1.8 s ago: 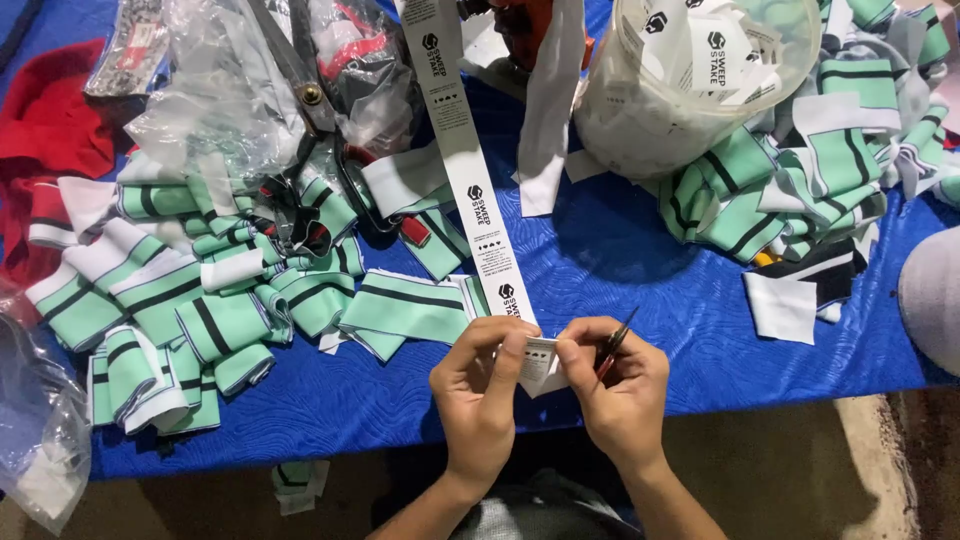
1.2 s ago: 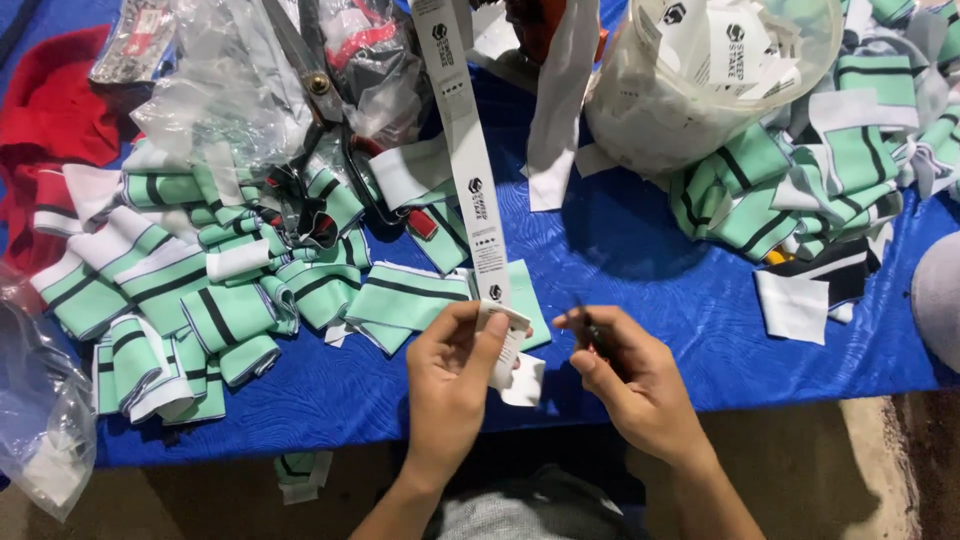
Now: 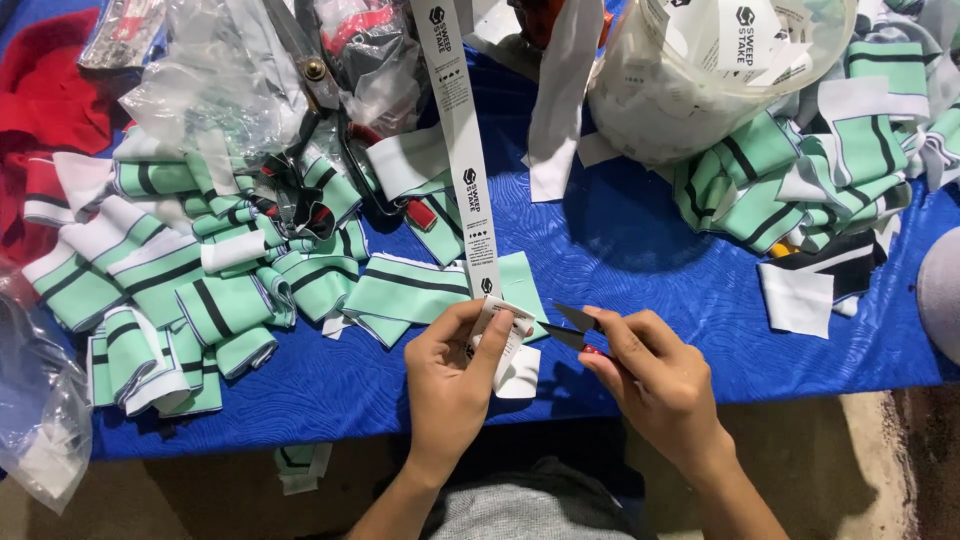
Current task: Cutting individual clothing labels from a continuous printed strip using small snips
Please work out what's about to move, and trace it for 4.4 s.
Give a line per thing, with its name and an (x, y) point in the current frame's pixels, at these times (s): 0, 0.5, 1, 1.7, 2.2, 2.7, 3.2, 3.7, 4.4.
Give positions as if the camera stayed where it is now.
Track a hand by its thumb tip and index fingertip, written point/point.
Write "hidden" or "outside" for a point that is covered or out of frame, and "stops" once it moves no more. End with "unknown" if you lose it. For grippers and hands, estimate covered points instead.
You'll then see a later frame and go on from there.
long white printed label strip: (471, 195) (470, 198) (469, 199) (475, 203) (476, 206) (475, 207) stops
left hand: (507, 318)/(513, 312) (518, 323)/(521, 318) (525, 331)/(523, 322) (541, 339)/(540, 329) (542, 341)/(541, 332) (542, 341)/(543, 333) stops

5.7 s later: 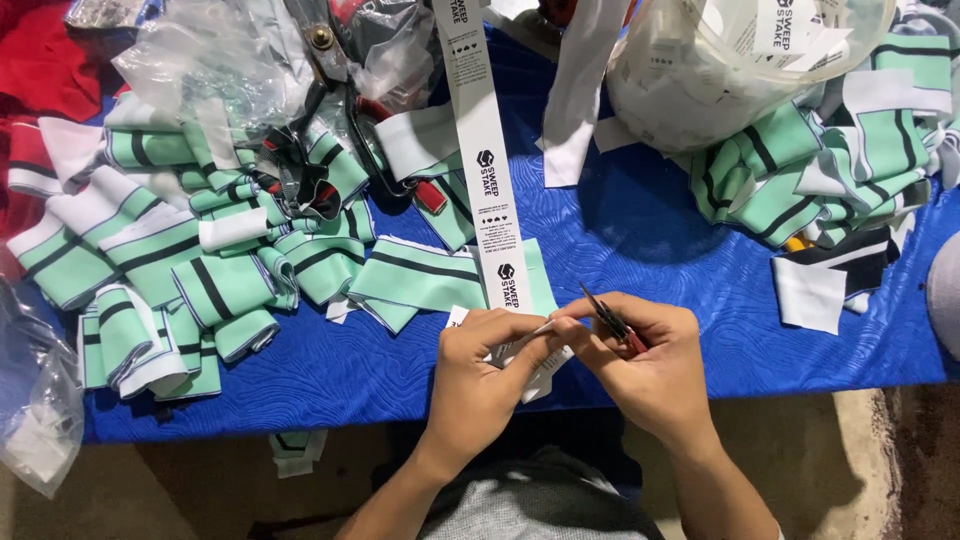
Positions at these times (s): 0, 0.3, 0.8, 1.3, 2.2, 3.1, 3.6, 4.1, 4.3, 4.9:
red and black thread snips: (617, 326) (617, 329) (622, 326) (660, 318) (672, 241) (670, 162) (620, 199) (615, 221) (593, 231) (567, 261)
long white printed label strip: (490, 195) (491, 196) (490, 195) (483, 187) (525, 160) (538, 63) (503, 92) (512, 142) (505, 158) (506, 169)
left hand: (563, 342)/(566, 333) (565, 341)/(565, 335) (551, 334)/(557, 324) (550, 332)/(553, 326) (491, 261)/(489, 207) (590, 276)/(449, 100) (526, 224)/(518, 200) (533, 262)/(529, 249) (486, 258)/(488, 247) (492, 280)/(489, 269)
right hand: (559, 325)/(558, 324) (562, 317)/(565, 349) (559, 317)/(562, 345) (608, 316)/(584, 314) (586, 279)/(578, 270) (564, 160)/(580, 149) (544, 209)/(566, 188) (552, 251)/(554, 251) (583, 254)/(540, 217) (560, 269)/(548, 236)

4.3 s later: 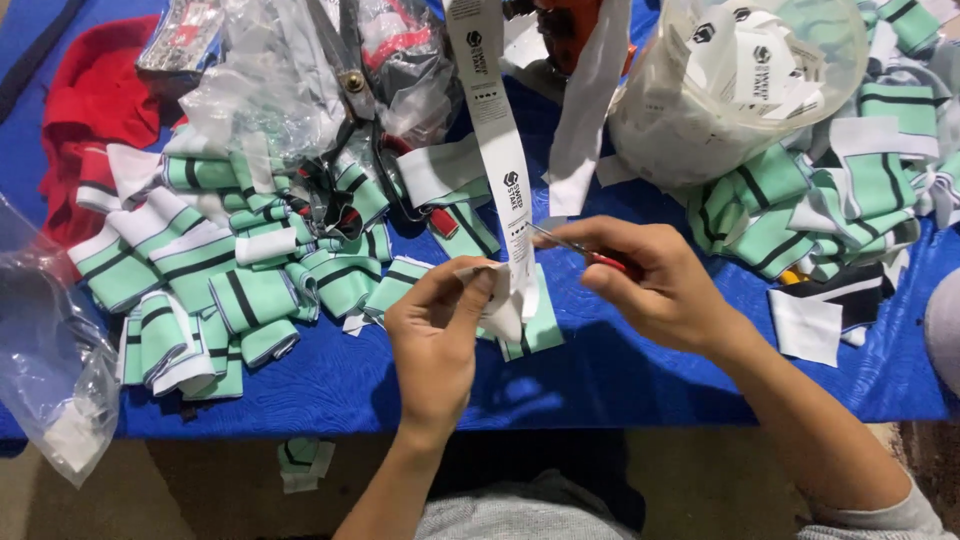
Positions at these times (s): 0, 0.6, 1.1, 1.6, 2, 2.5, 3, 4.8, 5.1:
red and black thread snips: (588, 253) (566, 281) (565, 284) (559, 286) (551, 284) (571, 239) (591, 296) hidden (934, 20)
long white printed label strip: (511, 187) (513, 198) (513, 202) (512, 203) (514, 205) (514, 205) (516, 198) (526, 166) (526, 166)
cut length of white printed label: hidden hidden hidden hidden hidden hidden (538, 286) (825, 140) (831, 129)
left hand: (492, 276)/(493, 266) (497, 297)/(495, 287) (497, 293)/(499, 285) (505, 297)/(504, 290) (503, 297)/(500, 287) (507, 300)/(502, 289) (517, 335)/(528, 333) (617, 333)/(608, 301) (815, 210)/(848, 132)
right hand: (578, 273)/(542, 241) (560, 290)/(549, 258) (562, 289)/(552, 260) (558, 292)/(546, 262) (554, 291)/(544, 262) (566, 248)/(568, 215) (551, 314)/(542, 302) (838, 30)/(813, 9) outside/(904, 25)

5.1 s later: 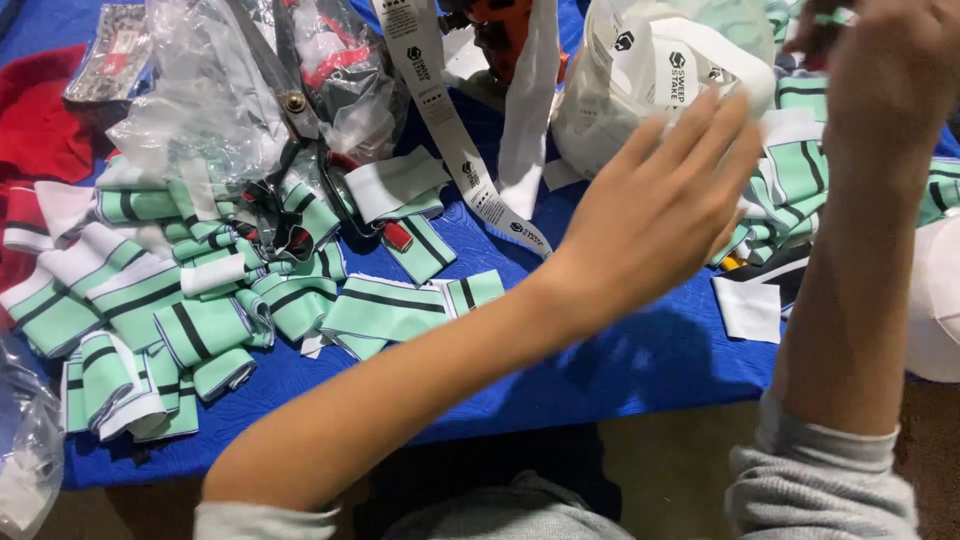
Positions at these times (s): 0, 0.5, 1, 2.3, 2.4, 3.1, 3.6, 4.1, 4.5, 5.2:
red and black thread snips: (822, 23) (868, 98) (822, 130) (594, 204) (590, 210) (527, 215) stops
cut length of white printed label: (747, 124) (751, 104) (757, 77) (634, 75) stops
left hand: (736, 200)/(754, 128) (837, 27)/(721, 69) (708, 36)/(662, 36) (503, 246)/(499, 178) (502, 249)/(505, 184) (504, 255)/(500, 213) (518, 255)/(527, 233) (511, 252)/(520, 240) (509, 250)/(519, 236) (525, 284)/(537, 276)
right hand: (847, 6)/(798, 27) (863, 87)/(763, 116) (792, 129)/(709, 159) (527, 217)/(582, 242) (524, 224)/(576, 248) (541, 239)/(554, 187) (531, 249)/(526, 247) (531, 247)/(527, 245) (532, 247)/(528, 244) (544, 265)/(548, 264)

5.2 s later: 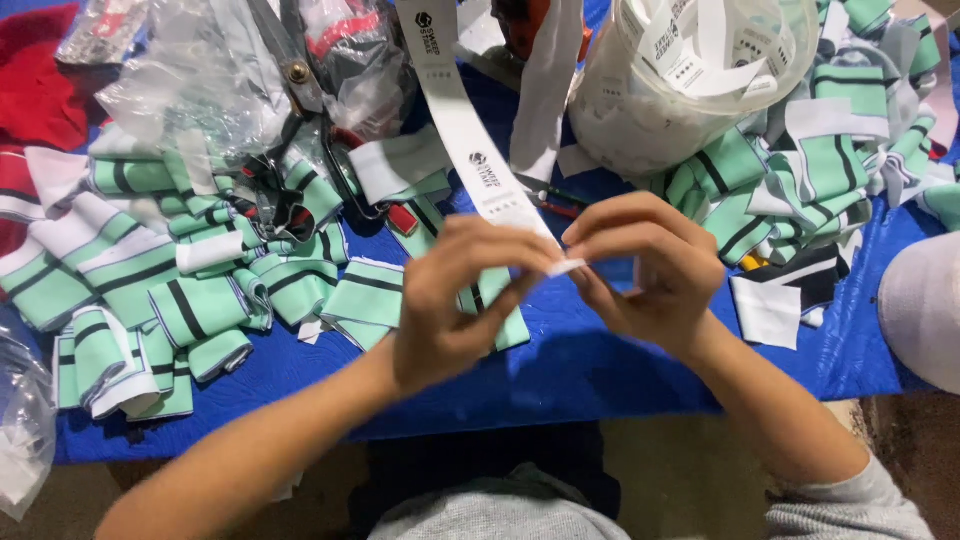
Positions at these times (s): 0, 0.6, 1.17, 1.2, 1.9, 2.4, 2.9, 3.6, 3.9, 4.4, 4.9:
long white printed label strip: (480, 165) (466, 198) (487, 201) (490, 200) (477, 178) (472, 165) (463, 124) (463, 137) (464, 149) stops
left hand: (541, 275)/(556, 269) (517, 380)/(522, 369) (539, 394)/(532, 377) (546, 396)/(534, 379) (527, 325)/(524, 318) (528, 300)/(530, 295) (503, 188)/(509, 179) (504, 250)/(513, 235) (497, 247)/(509, 230) stops
right hand: (562, 257)/(566, 255) (561, 372)/(562, 370) (571, 384)/(567, 380) (573, 385)/(568, 381) (566, 313)/(557, 317) (568, 287)/(562, 294) (530, 175)/(520, 177) (534, 242)/(534, 238) stops

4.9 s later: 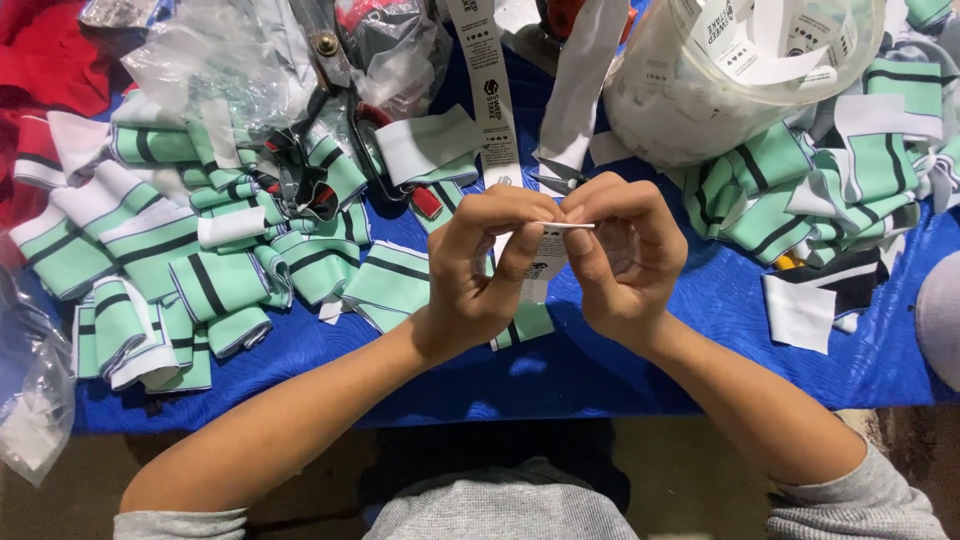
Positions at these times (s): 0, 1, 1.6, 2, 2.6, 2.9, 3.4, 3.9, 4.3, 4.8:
red and black thread snips: (561, 179) (561, 179) (561, 179) (561, 179) (561, 179) (561, 179) (561, 179) (577, 150) (577, 160) (572, 157)
left hand: (529, 231)/(542, 215) (531, 199)/(540, 195) (511, 172)/(525, 166) (507, 177)/(528, 163) (508, 167)/(527, 161) (512, 160)/(529, 154) (471, 121)/(484, 114) (483, 118)/(492, 112) (486, 117)/(496, 114) (489, 120)/(499, 115)
right hand: (572, 226)/(568, 219) (552, 200)/(556, 197) (545, 173)/(536, 174) (555, 169)/(549, 166) (548, 169)/(538, 167) (548, 162)/(537, 161) (564, 165)/(563, 143) (591, 152)/(599, 161) (559, 174)/(565, 115) (561, 171)/(567, 117)

